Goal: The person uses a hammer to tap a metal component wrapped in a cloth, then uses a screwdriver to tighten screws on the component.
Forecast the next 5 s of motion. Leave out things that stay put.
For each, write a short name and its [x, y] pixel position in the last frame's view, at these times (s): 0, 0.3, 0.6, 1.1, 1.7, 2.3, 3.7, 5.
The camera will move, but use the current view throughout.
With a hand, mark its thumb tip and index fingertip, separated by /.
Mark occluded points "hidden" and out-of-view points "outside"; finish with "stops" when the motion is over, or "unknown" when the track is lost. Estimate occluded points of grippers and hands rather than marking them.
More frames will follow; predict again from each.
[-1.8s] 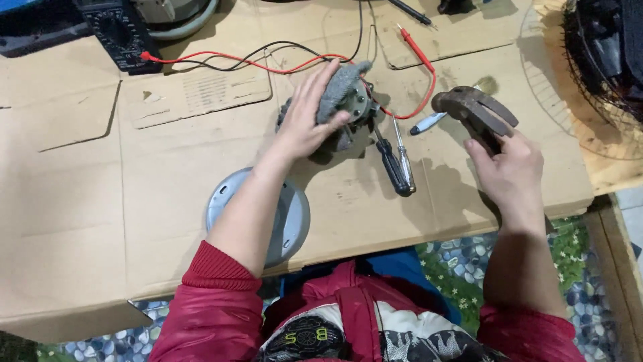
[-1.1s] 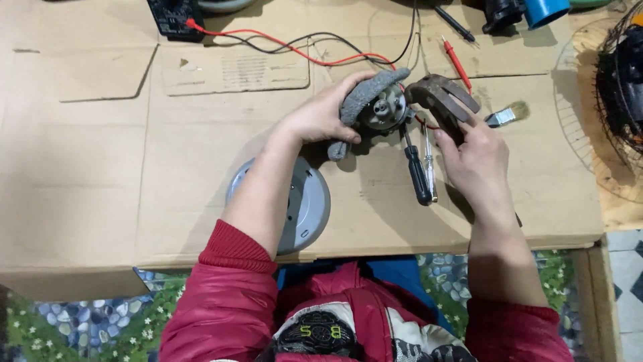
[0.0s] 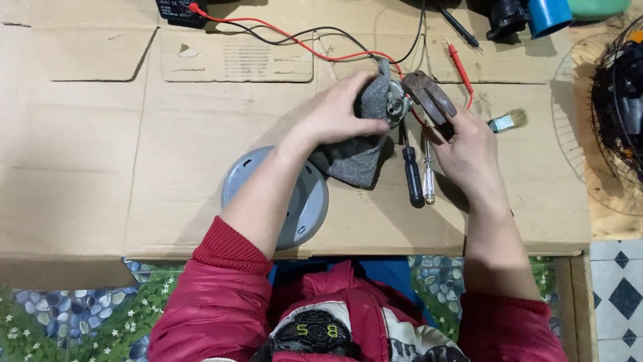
claw hammer: [431, 103] [431, 102] [429, 104] [450, 102] [456, 109] [448, 96] [415, 125] [434, 107]
gray cloth: [357, 151] [352, 146] [351, 144] [358, 159] [357, 152] [360, 154] [351, 139] [347, 154]
metal fan motor with white gearbox: [396, 104] [390, 103] [386, 104] [386, 103] [388, 102] [390, 101] [384, 85] [380, 114]
left hand: [379, 127]/[379, 79] [364, 105]/[379, 80] [349, 109]/[371, 80] [361, 124]/[370, 86] [357, 119]/[371, 90] [357, 116]/[364, 92] [348, 103]/[363, 68] [354, 131]/[376, 85]
right hand: [420, 125]/[433, 118] [422, 125]/[434, 117] [423, 124]/[434, 121] [432, 129]/[452, 125] [447, 139]/[459, 128] [444, 128]/[454, 118] [417, 148]/[427, 147] [435, 131]/[446, 135]

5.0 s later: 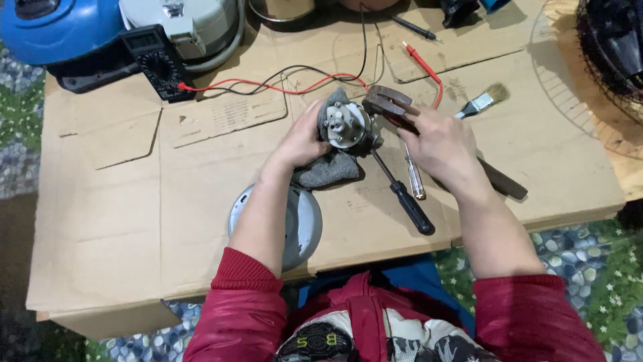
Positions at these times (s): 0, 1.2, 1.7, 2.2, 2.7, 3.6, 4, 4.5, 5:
claw hammer: [390, 106] [393, 93] [392, 100] [390, 99] [385, 107] [383, 99] [373, 93] [399, 83] [398, 77]
gray cloth: [330, 168] [298, 143] [303, 139] [330, 160] [327, 156] [315, 167] [317, 168] [336, 163] [326, 166]
metal fan motor with white gearbox: [345, 125] [339, 112] [339, 112] [343, 108] [336, 109] [343, 129] [344, 128] [346, 112] [342, 118]
left hand: [330, 145]/[338, 100] [288, 131]/[288, 107] [303, 114]/[289, 92] [331, 135]/[318, 102] [315, 125]/[316, 108] [317, 133]/[327, 115] [316, 132]/[326, 115] [325, 128]/[317, 119] [325, 129]/[320, 120]
right hand: [397, 126]/[411, 127] [404, 118]/[413, 113] [403, 126]/[402, 108] [404, 127]/[402, 107] [404, 137]/[400, 117] [395, 125]/[402, 121] [378, 118]/[387, 114] [411, 115]/[415, 99] [408, 107]/[406, 78]

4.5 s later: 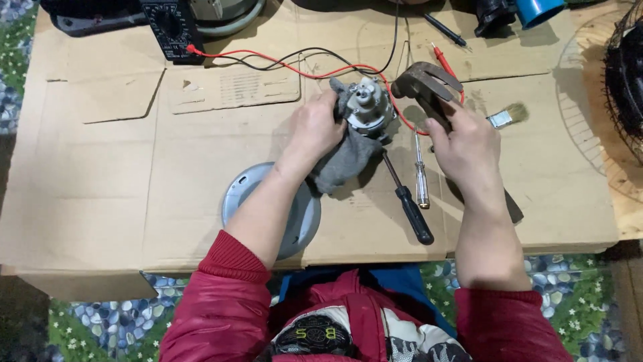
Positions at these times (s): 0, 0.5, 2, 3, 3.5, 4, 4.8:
claw hammer: [427, 87] [427, 82] [420, 103] [356, 73] [385, 72] [392, 70] [394, 73]
gray cloth: [345, 159] [334, 161] [302, 140] [311, 148] [341, 165] [325, 164] [345, 164]
metal fan motor with white gearbox: [368, 109] [363, 115] [346, 115] [346, 115] [378, 112] [367, 112] [376, 112]
left hand: [340, 120]/[333, 110] [340, 122]/[336, 111] [301, 105]/[299, 94] [309, 116]/[308, 101] [351, 143]/[352, 116] [340, 128]/[331, 109] [354, 131]/[351, 115]
right hand: [432, 123]/[440, 107] [435, 116]/[439, 85] [438, 135]/[437, 116] [380, 94]/[381, 81] [408, 104]/[408, 87] [413, 100]/[409, 79] [414, 106]/[414, 85]

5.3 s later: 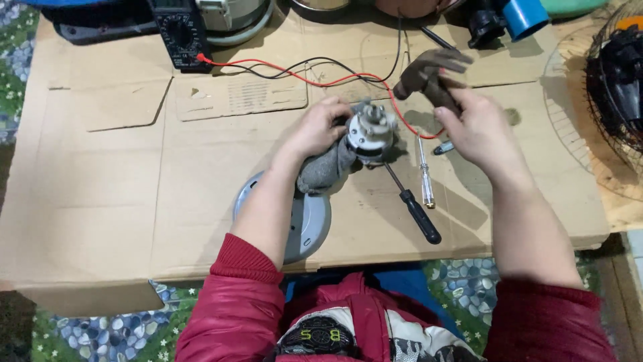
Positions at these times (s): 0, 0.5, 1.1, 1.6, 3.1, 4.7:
claw hammer: [432, 75] [424, 104] [414, 95] [602, 102] [583, 101] [583, 101]
metal fan motor with white gearbox: [371, 133] [375, 141] [378, 135] [376, 126] [373, 118] [379, 120]
right hand: [434, 118]/[440, 99] [426, 133]/[428, 120] [419, 120]/[419, 110] [588, 117]/[595, 96] [383, 208]/[371, 220] unknown

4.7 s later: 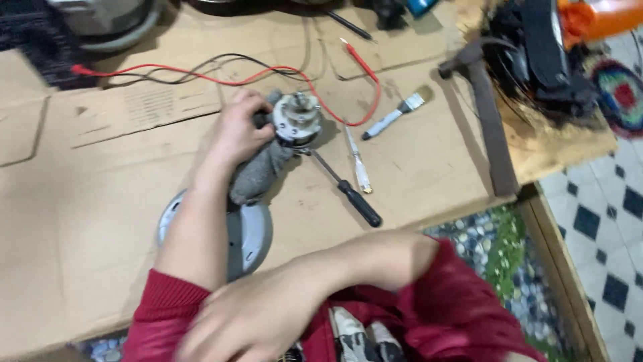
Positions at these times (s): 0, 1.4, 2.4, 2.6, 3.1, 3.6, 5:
gray cloth: [259, 169] [271, 179] [277, 185] stops
metal fan motor with white gearbox: [297, 119] [316, 134] stops
black-handled screwdriver: [350, 193] [392, 156] [378, 144] [377, 143] [371, 141] [369, 142] [370, 160]
left hand: [269, 125]/[272, 112] [288, 139]/[291, 125] [290, 142]/[293, 121] [289, 142]/[293, 121] [290, 142]/[294, 122] [293, 141]/[300, 128] [289, 140]/[300, 125]

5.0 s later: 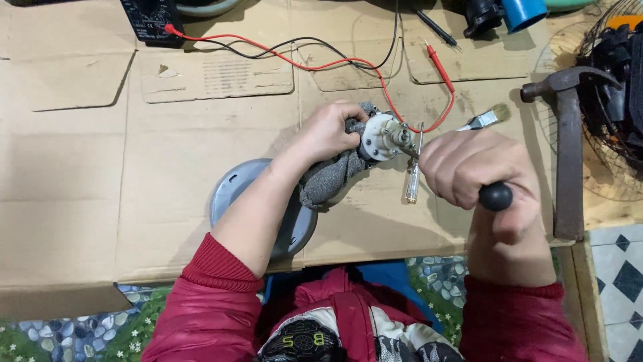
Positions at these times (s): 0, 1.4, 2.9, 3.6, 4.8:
black-handled screwdriver: [472, 185] [444, 181] [476, 138] [498, 169] [469, 127]
right hand: [508, 234]/[476, 205] [447, 218]/[442, 200] [434, 144]/[445, 159] [596, 174]/[553, 178] [554, 109]/[508, 115]

